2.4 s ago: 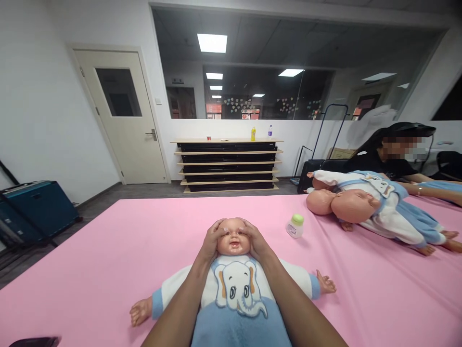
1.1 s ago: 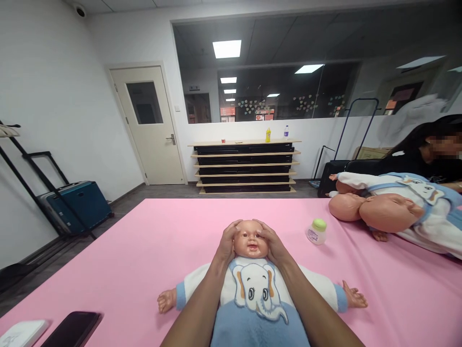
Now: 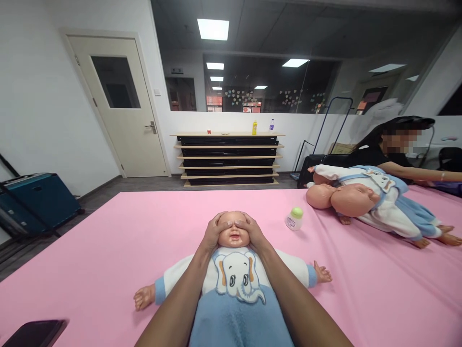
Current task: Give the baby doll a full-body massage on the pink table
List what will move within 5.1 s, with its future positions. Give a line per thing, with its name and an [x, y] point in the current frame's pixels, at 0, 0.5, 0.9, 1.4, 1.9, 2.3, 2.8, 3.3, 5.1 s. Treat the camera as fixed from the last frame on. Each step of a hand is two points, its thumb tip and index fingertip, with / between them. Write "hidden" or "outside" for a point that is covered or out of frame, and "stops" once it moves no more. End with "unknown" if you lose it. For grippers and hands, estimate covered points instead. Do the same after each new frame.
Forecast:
baby doll in blue and white elephant outfit: [237, 276] [237, 274] [236, 275] [236, 275] [236, 276] [235, 276] [236, 275] [238, 273] [251, 300]
left hand: [231, 222]/[230, 213] [230, 222]/[229, 211] [230, 223]/[229, 211] [231, 222]/[230, 212] [229, 222]/[229, 212] [228, 223]/[229, 212] [223, 216]/[228, 212] [225, 216]/[229, 213] [220, 236]/[238, 206]

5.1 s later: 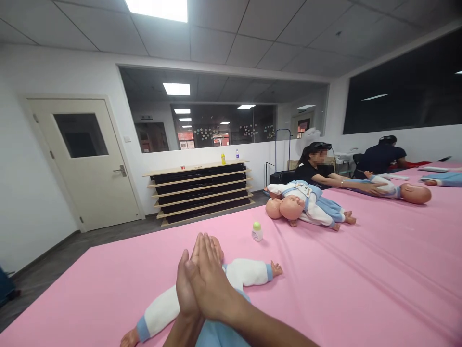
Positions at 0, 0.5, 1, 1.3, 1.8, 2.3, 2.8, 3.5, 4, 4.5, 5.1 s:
left hand: [186, 246]/[199, 228] [179, 311]/[186, 285] [224, 299]/[226, 273] [220, 295]/[220, 269] [221, 307]/[231, 285] [208, 291]/[212, 270] [212, 300]/[221, 294] [202, 295]/[202, 275] [214, 300]/[222, 292] [201, 287]/[204, 275] [210, 300]/[216, 293]
right hand: [183, 266]/[199, 236] [224, 268]/[226, 251] unknown

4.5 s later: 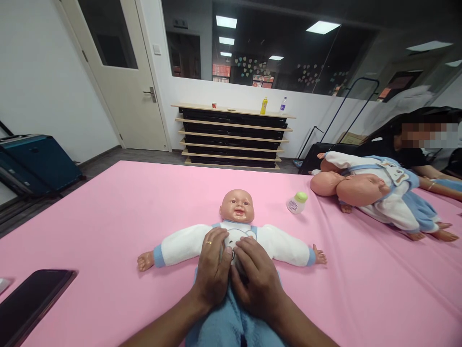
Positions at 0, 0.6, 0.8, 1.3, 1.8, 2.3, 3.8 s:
left hand: [227, 249]/[232, 236] [240, 275]/[250, 270] [241, 266]/[252, 263] [229, 248]/[236, 241] [232, 265]/[241, 251] [242, 264]/[254, 246] [230, 265]/[236, 246]
right hand: [237, 267]/[231, 248] [238, 265]/[240, 235] [241, 265]/[244, 234] [236, 270]/[228, 254] [237, 266]/[235, 238] [242, 267]/[244, 234] [235, 269]/[230, 244]

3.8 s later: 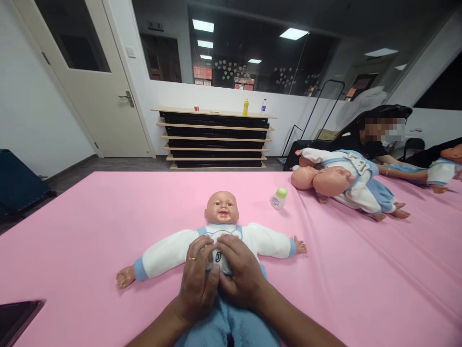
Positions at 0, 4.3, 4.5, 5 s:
left hand: [213, 266]/[218, 247] [218, 262]/[225, 248] [218, 262]/[228, 250] [214, 257]/[221, 241]
right hand: [219, 270]/[213, 246] [215, 277]/[222, 241] [221, 274]/[222, 240] [220, 274]/[215, 249]

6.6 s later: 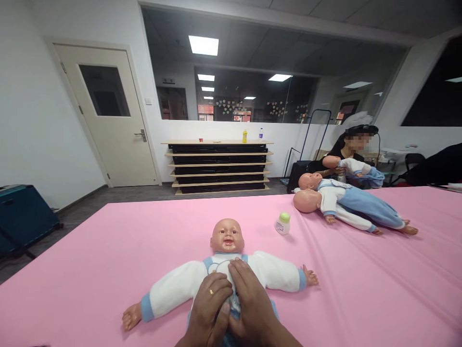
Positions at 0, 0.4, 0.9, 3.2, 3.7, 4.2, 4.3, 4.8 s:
left hand: [229, 306]/[237, 295] [219, 286]/[225, 276] [226, 304]/[234, 297] [218, 291]/[225, 287] unknown
right hand: [230, 306]/[229, 268] [228, 311]/[219, 290] [230, 305]/[227, 269] unknown

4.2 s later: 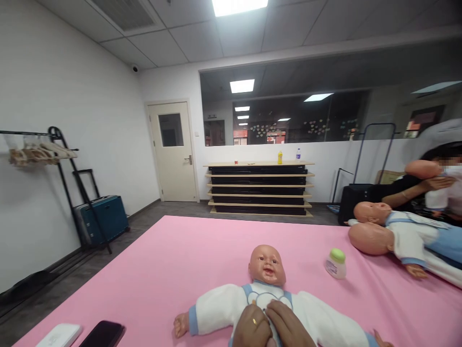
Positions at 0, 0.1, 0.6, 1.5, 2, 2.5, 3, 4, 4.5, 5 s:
left hand: [276, 343]/[276, 338] [276, 340]/[277, 332] outside/[268, 323] outside outside/[270, 318] outside/[285, 346] outside/[260, 315] outside/[264, 316] [195, 326]/[205, 292] [211, 283]/[208, 272]
right hand: [279, 328]/[264, 312] [277, 335]/[263, 311] outside/[263, 314] outside/[267, 323] outside/[272, 310] outside/[264, 322] outside/[276, 312] outside/[271, 313] outside/[355, 319] [374, 319]/[356, 292]

